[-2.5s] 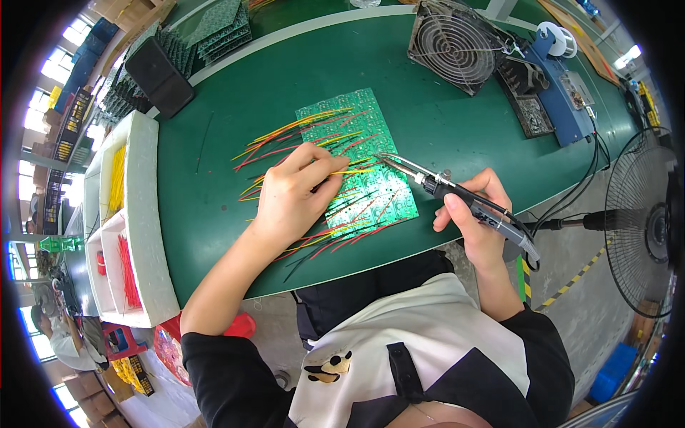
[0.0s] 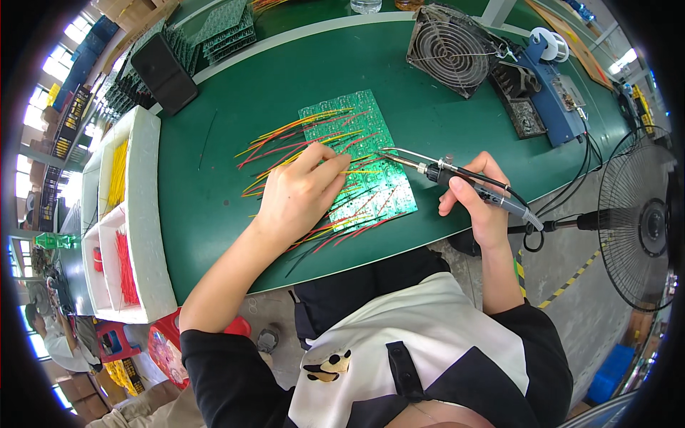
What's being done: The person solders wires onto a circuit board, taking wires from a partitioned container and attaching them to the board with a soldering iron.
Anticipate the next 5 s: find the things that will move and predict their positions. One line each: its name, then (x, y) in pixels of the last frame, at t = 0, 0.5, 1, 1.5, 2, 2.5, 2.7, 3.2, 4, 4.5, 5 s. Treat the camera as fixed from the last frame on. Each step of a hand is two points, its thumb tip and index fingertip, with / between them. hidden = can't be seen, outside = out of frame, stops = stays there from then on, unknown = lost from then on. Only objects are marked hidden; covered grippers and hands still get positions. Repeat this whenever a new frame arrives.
soldering iron with solder feed tube: (462, 182) (462, 183) (463, 182) (483, 164) (464, 182) (463, 182) (478, 171) (512, 143) (517, 145) (502, 166) (469, 184)
green circuit board with wires: (360, 158) (360, 158) (360, 158) (360, 158) (360, 158) (360, 158) (360, 158) (360, 157) (353, 132) stops
small bunch of yellow wires: (347, 171) (347, 172) (348, 173) (349, 172) (347, 173) (347, 173) (349, 172) (358, 185) (352, 160) (340, 158) (337, 162)
left hand: (339, 172)/(348, 159) (339, 174)/(348, 160) (339, 174)/(349, 162) (339, 174)/(348, 160) (340, 174)/(349, 161) (341, 174)/(348, 160) (340, 174)/(349, 159) (340, 187)/(354, 168) (343, 170)/(342, 165) (329, 164)/(332, 159) (329, 169)/(329, 164)
right hand: (454, 180)/(467, 180) (452, 182)/(466, 181) (454, 181)/(468, 181) (482, 160)/(484, 167) (454, 179)/(468, 181) (456, 182)/(468, 181) (474, 169)/(481, 173) (511, 137)/(511, 143) (510, 139)/(513, 144) (499, 161)/(501, 162) (465, 184)/(472, 183)

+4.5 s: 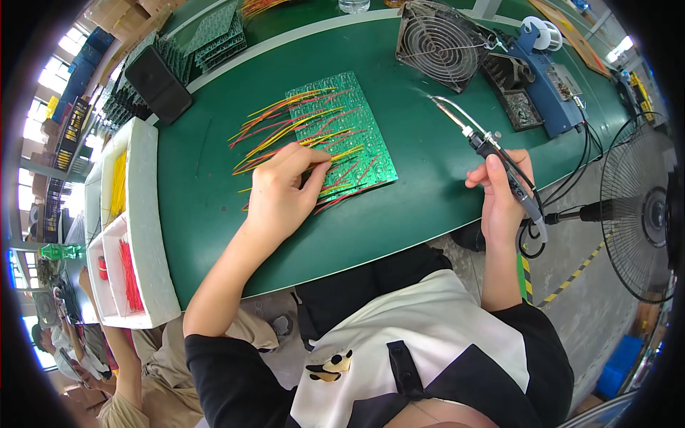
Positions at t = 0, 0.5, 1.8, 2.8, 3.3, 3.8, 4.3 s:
soldering iron with solder feed tube: (496, 159) (462, 180) (447, 192) (449, 187) (533, 155) (513, 137) (516, 142)
small bunch of yellow wires: (331, 159) (328, 164) (330, 164) (329, 164) (359, 193) (358, 186) (339, 169)
left hand: (321, 166)/(323, 161) (321, 171)/(321, 166) (320, 171)/(322, 167) (320, 171)/(323, 167) (339, 206)/(349, 202) (344, 187)/(350, 181) (328, 174)/(332, 168)
right hand: (492, 155)/(495, 156) (458, 179)/(466, 178) (438, 187)/(449, 188) (441, 184)/(451, 186) (532, 153)/(532, 157) (506, 129)/(511, 132) (503, 136)/(511, 137)

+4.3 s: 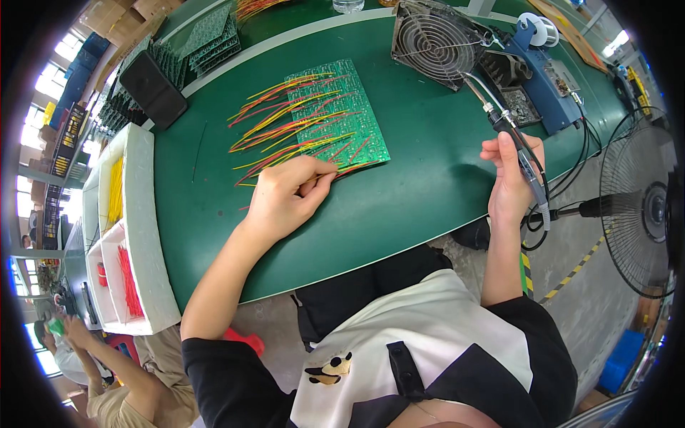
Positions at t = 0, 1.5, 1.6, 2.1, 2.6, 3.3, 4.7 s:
soldering iron with solder feed tube: (514, 140) (446, 198) (446, 198) (447, 197) (446, 134) (426, 151) (430, 148)
small bunch of yellow wires: (336, 171) (330, 169) (330, 169) (330, 169) (330, 170) (332, 173) (328, 188)
right hand: (500, 134)/(509, 135) (439, 193)/(453, 197) (439, 193)/(452, 197) (440, 196)/(452, 195) (433, 130)/(445, 132) (416, 139)/(427, 148) (416, 139)/(427, 145)

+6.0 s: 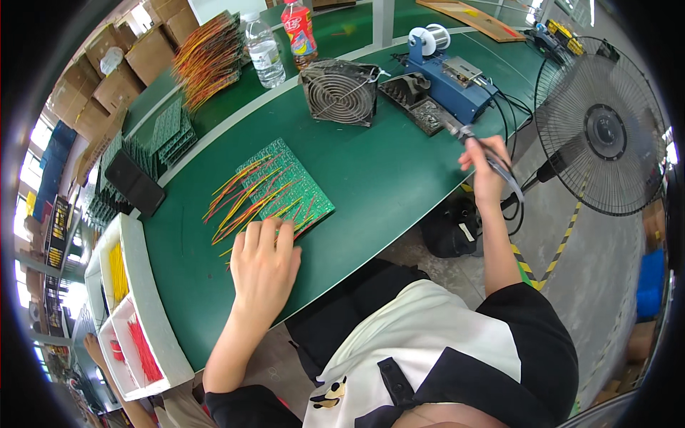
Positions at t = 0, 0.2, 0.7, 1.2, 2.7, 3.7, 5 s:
soldering iron with solder feed tube: (481, 150) (477, 154) (479, 157) (484, 146) (475, 149) (484, 144) (429, 140)
left hand: (296, 252)/(293, 231) (389, 341)/(397, 295) outside unknown
right hand: (473, 141)/(477, 146) (463, 145)/(470, 149) (471, 150)/(474, 151) (476, 140)/(478, 143) (468, 139)/(469, 145) (476, 140)/(472, 140) (419, 138)/(420, 140)

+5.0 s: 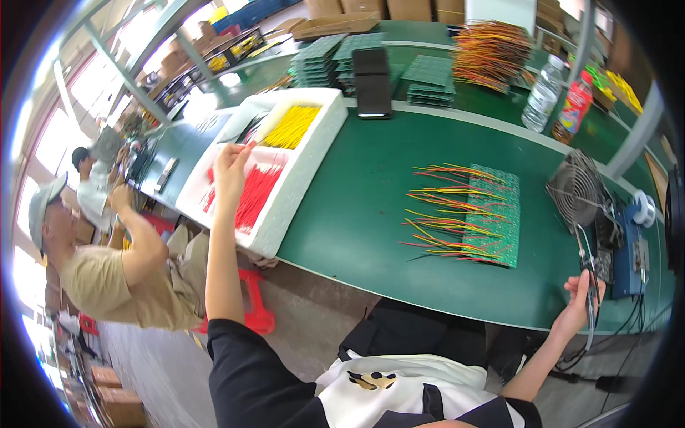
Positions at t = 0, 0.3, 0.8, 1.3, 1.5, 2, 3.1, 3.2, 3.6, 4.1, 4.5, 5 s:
soldering iron with solder feed tube: (590, 280) (587, 278) (585, 280) (558, 270) (549, 270) (546, 267) (545, 268) (544, 268) (552, 269) (578, 283) (578, 282) (566, 280)
small bunch of red wires: (244, 147) (409, 107) (479, 190) (479, 203) (480, 206) (483, 207) (483, 208) (482, 208) (481, 201) (448, 163) (469, 220) (475, 226)
left hand: (251, 150)/(251, 152) (404, 115)/(400, 113) (483, 196)/(478, 191) (478, 205)/(484, 202) (477, 206)/(483, 203) (480, 209)/(485, 205) (477, 208)/(484, 205) (477, 208)/(484, 205) (474, 202)/(482, 199) (438, 170)/(447, 166) (466, 223)/(474, 219) (468, 226)/(478, 224)
right hand: (587, 273)/(585, 274) (583, 266)/(583, 270) (584, 270)/(583, 275) (554, 261)/(556, 266) (545, 261)/(547, 267) (544, 261)/(546, 267) (541, 260)/(543, 267) (542, 260)/(544, 267) (551, 263)/(552, 268) (580, 272)/(578, 278) (575, 271)/(574, 278) (564, 273)/(565, 278)

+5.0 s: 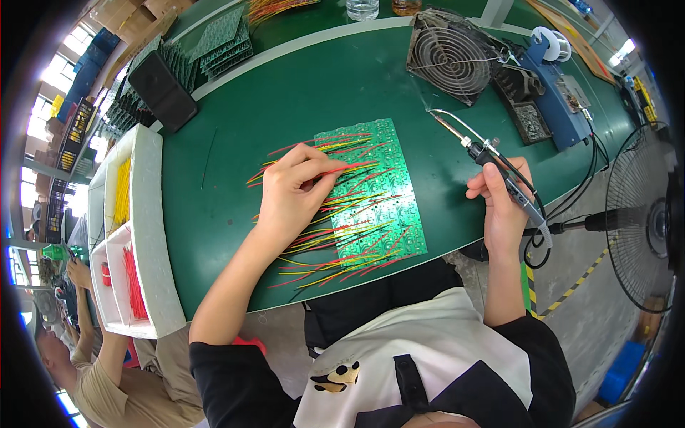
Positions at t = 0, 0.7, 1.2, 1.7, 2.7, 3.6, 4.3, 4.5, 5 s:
soldering iron with solder feed tube: (496, 170) (469, 187) (463, 196) (463, 195) (512, 176) (499, 179) (487, 189) (485, 190) (471, 206)
small bunch of red wires: (340, 168) (344, 164) (342, 162) (341, 161) (290, 158) (356, 176) (358, 184) (359, 187) (363, 189)
left hand: (332, 173)/(342, 164) (333, 169)/(345, 160) (332, 168)/(344, 158) (332, 167)/(344, 158) (286, 164)/(289, 156) (349, 182)/(358, 176) (350, 188)/(361, 176) (351, 190)/(363, 176) (345, 196)/(367, 175)
right hand: (489, 164)/(493, 167) (460, 181)/(471, 183) (452, 192)/(466, 192) (454, 189)/(466, 194) (509, 169)/(510, 174) (493, 172)/(499, 174) (480, 186)/(487, 187) (478, 191)/(486, 188) (463, 208)/(476, 202)

